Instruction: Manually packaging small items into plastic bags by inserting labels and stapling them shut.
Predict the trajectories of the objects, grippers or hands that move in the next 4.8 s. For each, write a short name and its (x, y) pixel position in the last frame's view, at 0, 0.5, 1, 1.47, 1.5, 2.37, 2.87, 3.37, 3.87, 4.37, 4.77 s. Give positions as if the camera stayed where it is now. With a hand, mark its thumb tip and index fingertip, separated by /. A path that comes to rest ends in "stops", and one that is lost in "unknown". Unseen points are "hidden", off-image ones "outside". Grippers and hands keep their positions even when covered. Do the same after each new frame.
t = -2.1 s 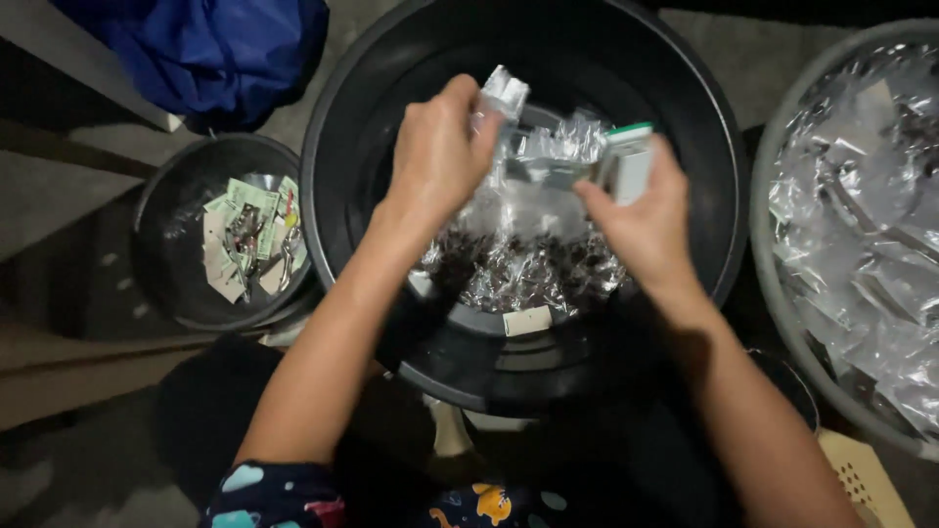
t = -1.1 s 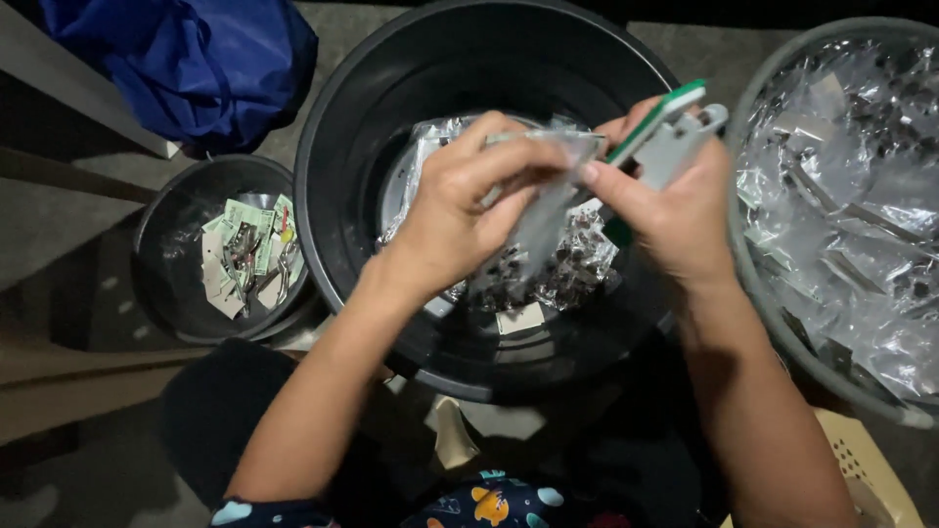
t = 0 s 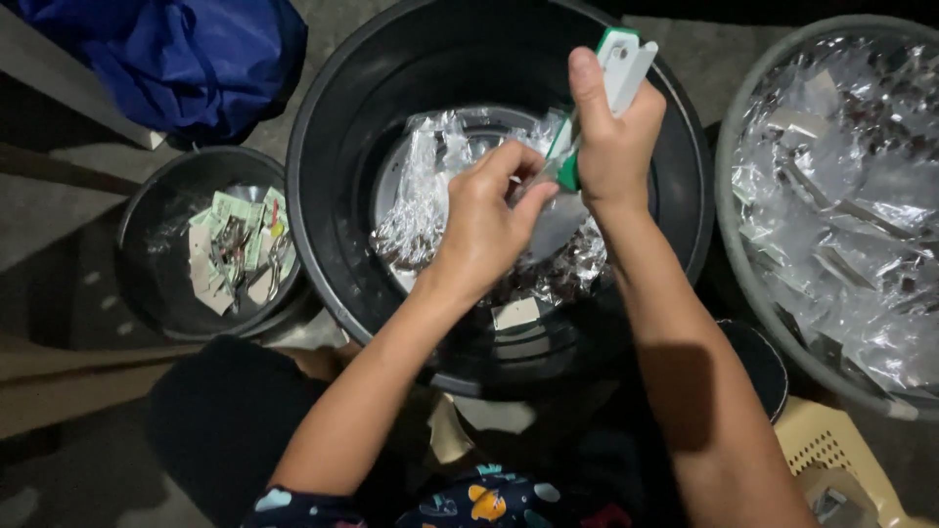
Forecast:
green and white stapler: (609, 91) (646, 162) (658, 173) (621, 188) (630, 190) (661, 226) outside (925, 208) (810, 198) (718, 190) (588, 198)
bundle of clear filled bags with label: (553, 217) (547, 200) (560, 204) (555, 222) (562, 223) (615, 260) (815, 248) outside hidden hidden hidden
green and beige paper label: (515, 312) (515, 312) (515, 312) (515, 312) (515, 312) (515, 312) hidden hidden hidden (512, 262) (510, 233)
green printed paper label: hidden hidden hidden hidden hidden hidden hidden hidden hidden (532, 274) (502, 309)
left hand: (553, 183)/(540, 182) (538, 160)/(505, 140) (596, 264)/(520, 122) (525, 207)/(529, 174) (526, 204)/(532, 167) (628, 272)/(646, 195) (594, 321)/(598, 287) (511, 309)/(518, 298) (520, 313)/(532, 304) (507, 242)/(503, 240) (495, 208)/(488, 206)
right hand: (581, 59)/(596, 108) (573, 188)/(600, 171) (601, 194)/(640, 168) (615, 225)/(624, 181) (616, 225)/(630, 183) (648, 255)/(658, 217) (900, 246)/outside outside (832, 299)/(854, 292) (669, 212)/(694, 181) (563, 222)/(585, 192)

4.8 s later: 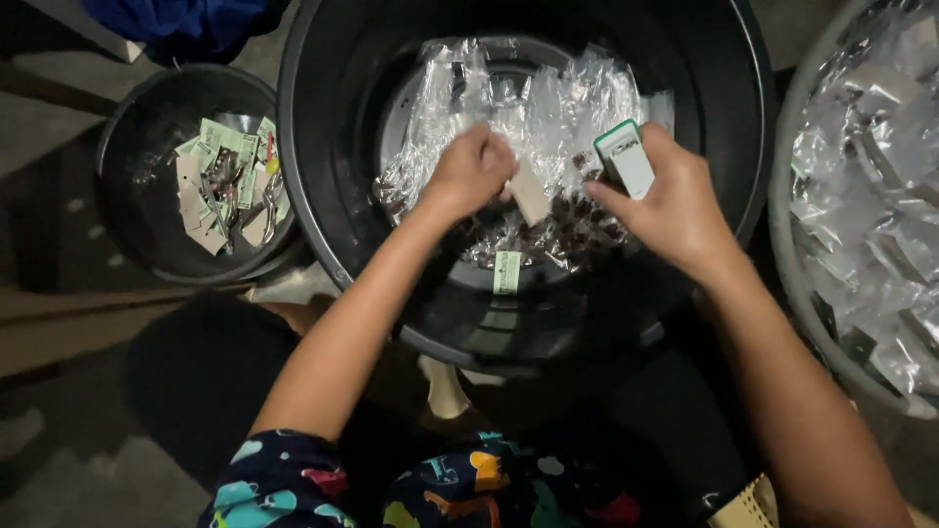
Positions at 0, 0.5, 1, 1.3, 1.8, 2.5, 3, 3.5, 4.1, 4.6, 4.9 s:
green and white stapler: (625, 160) (778, 71) (788, 87) (693, 87) (689, 81) (740, 59) (759, 51) (739, 87) (735, 92) (699, 63) (685, 69)
green and beige paper label: (528, 192) (677, 48) (689, 73) (605, 97) (583, 101) (609, 69) (587, 69) (625, 123) (624, 156) (577, 172) (581, 158)
clear plastic bag of dark pieces: hidden hidden (443, 140) (474, 130) (579, 90) (582, 16) (587, 112) (582, 170) (568, 212) (578, 220) (569, 220)
left hand: (514, 161)/(506, 159) (516, 4)/outside (470, 110)/(473, 113) (490, 38)/(485, 34) (581, 85)/(556, 106) (558, 3)/(557, 10) (575, 98)/outside (637, 120)/(645, 74) (596, 166)/(610, 126) (598, 184)/(578, 166) (601, 176)/(587, 157)
right hand: (592, 186)/(622, 153) (693, 80)/(766, 67) (703, 97)/(766, 72) (623, 115)/(665, 88) (595, 108)/(644, 83) (628, 98)/(673, 61) (620, 102)/(694, 51) (623, 154)/(676, 98) (677, 113)/(699, 64) (684, 29)/(674, 87) (663, 38)/(661, 88)

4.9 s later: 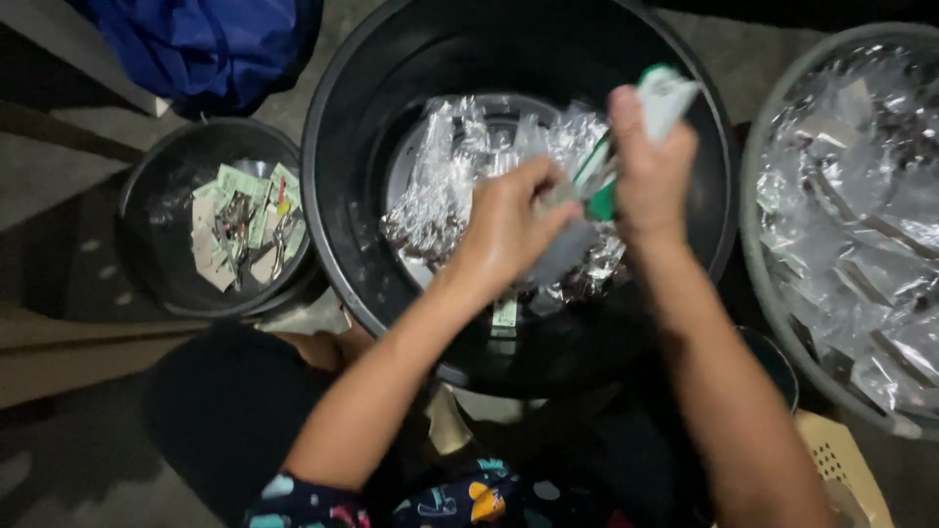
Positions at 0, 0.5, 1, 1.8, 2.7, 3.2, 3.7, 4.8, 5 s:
green and white stapler: (648, 117) (741, 100) (767, 111) (619, 104) (740, 103) (628, 96) (729, 102) (745, 121) (733, 123)
green and beige paper label: (565, 191) (637, 104) (654, 125) (535, 130) (571, 142) (555, 177) (590, 95) (655, 110) (648, 113)
clear plastic bag of dark pieces: (558, 246) (587, 149) (625, 153) (536, 181) (553, 203) (556, 229) (555, 149) (617, 144) (610, 148)
clear plastic bag of dark pieces: hidden hidden (429, 170) (532, 126) (553, 198) (553, 229) (555, 149) hidden hidden
left hand: (583, 206)/(570, 190) (598, 100)/(592, 69) (455, 156)/(456, 161) (525, 203)/(512, 184) (552, 163)/(530, 123) (555, 181)/(550, 181) (566, 93)/(561, 90) (433, 175)/(429, 169) (424, 155)/(419, 148)
right hand: (628, 92)/(630, 132) (660, 115)/(711, 86) (688, 129)/(737, 102) (560, 138)/(598, 104) (667, 91)/(704, 77) (599, 78)/(610, 114) (649, 117)/(675, 93) (675, 128)/(727, 116) (670, 129)/(715, 112)

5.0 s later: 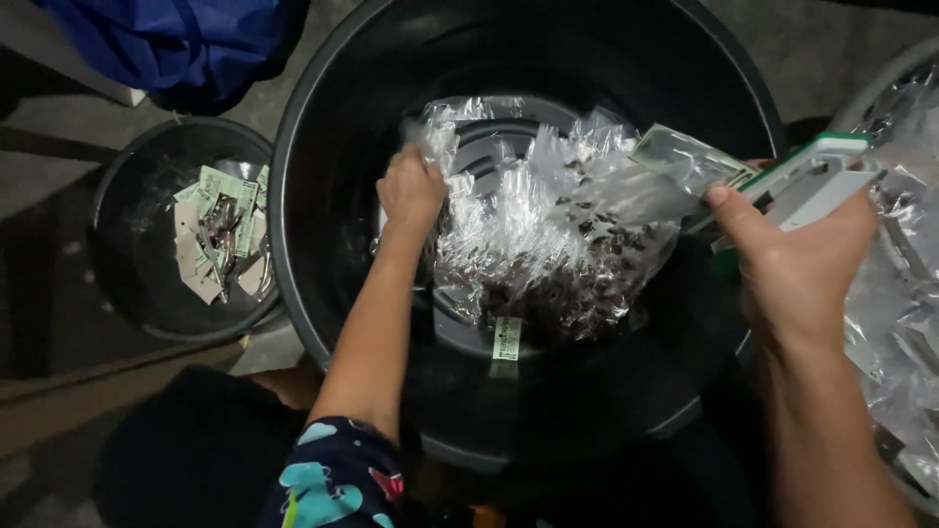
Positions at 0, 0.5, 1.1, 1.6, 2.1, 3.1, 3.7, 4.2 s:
green and white stapler: (800, 188) (692, 188) (788, 216) (794, 250) (770, 148) (670, 160) (705, 238) (670, 240)
green and beige paper label: (690, 161) (582, 183) (622, 233) (654, 249) (588, 256) (580, 254) (602, 210) (606, 191)
clear plastic bag of dark pieces: (638, 198) (570, 237) (595, 309) (586, 344) (593, 325) (583, 327) (577, 278) (587, 261)
clear plastic bag of dark pieces: (428, 169) (492, 125) (608, 250) (588, 334) (589, 324) hidden hidden hidden
left hand: (424, 167)/(420, 157) (494, 88)/(476, 106) (655, 273)/(649, 108) (617, 323)/(660, 295) (605, 273)/(598, 266) (582, 270)/(573, 268) (609, 280)/(551, 184) (587, 252)/(581, 185)
right hand: (716, 185)/(777, 170) (621, 201)/(669, 181) (642, 235)/(713, 196) (653, 270)/(712, 233) (719, 107)/(720, 173) (641, 125)/(648, 185) (618, 251)/(652, 236) (623, 253)/(659, 233)

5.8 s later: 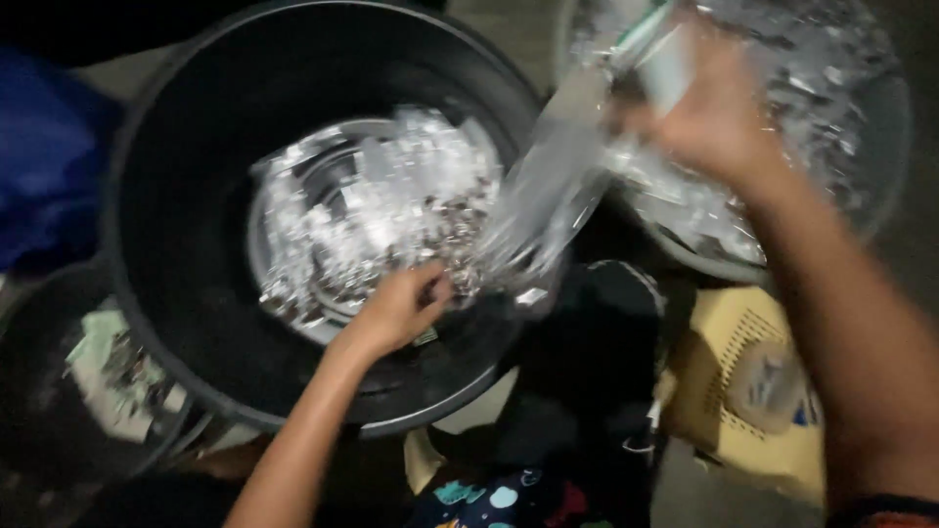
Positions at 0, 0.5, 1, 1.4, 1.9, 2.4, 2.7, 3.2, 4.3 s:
green and white stapler: (657, 56) (573, 91) (495, 123) (436, 148) (507, 86) (467, 104) (409, 117) (432, 110) (405, 94)
green printed paper label: (425, 336) (424, 281) (423, 218) (395, 196) (429, 119) (394, 145) (361, 140) (333, 171) (371, 196)
clear plastic bag of dark pieces: hidden hidden hidden hidden (298, 211) (300, 165) (308, 155) (333, 220) (400, 249)
left hand: (455, 313)/(452, 290) (421, 338)/(430, 323) (414, 221)/(404, 222) (385, 176)/(386, 183) (317, 205)/(288, 209) (278, 150)/(286, 161) (286, 135)/(295, 154) (315, 173)/(318, 163) (388, 199)/(367, 194)

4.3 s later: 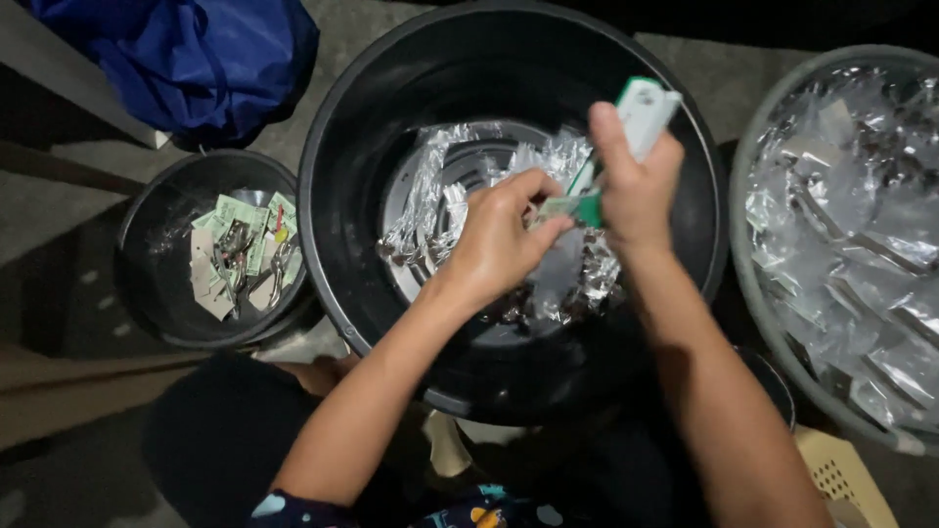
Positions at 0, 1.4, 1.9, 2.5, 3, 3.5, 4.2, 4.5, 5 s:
green and white stapler: (631, 132) (615, 159) (705, 147) (747, 146) (648, 100) (813, 119) (842, 165) (851, 171) (848, 155)
green printed paper label: (558, 208) (542, 148) (574, 161) (577, 180) (573, 168) (735, 82) (771, 108) (784, 118) (758, 120)
clear plastic bag of dark pieces: (558, 264) (532, 197) (568, 223) (546, 253) (563, 240) (680, 138) (713, 163) (731, 159) (714, 162)
clear plastic bag of dark pieces: hidden (500, 109) (581, 176) (543, 253) (560, 240) hidden hidden hidden hidden
left hand: (568, 216)/(556, 205) (485, 111)/(472, 108) (597, 180)/(566, 91) (555, 192)/(535, 169) (565, 191)/(557, 183) (602, 100)/(599, 86) (465, 271)/(460, 219) (453, 225)/(463, 200) (487, 201)/(467, 202)
right hand: (604, 111)/(610, 139) (575, 170)/(610, 160) (619, 168)/(642, 149) (661, 139)/(702, 117) (616, 80)/(637, 108) (733, 104)/(805, 67) (806, 143)/(829, 120) (808, 152)/(826, 143) (780, 146)/(840, 133)

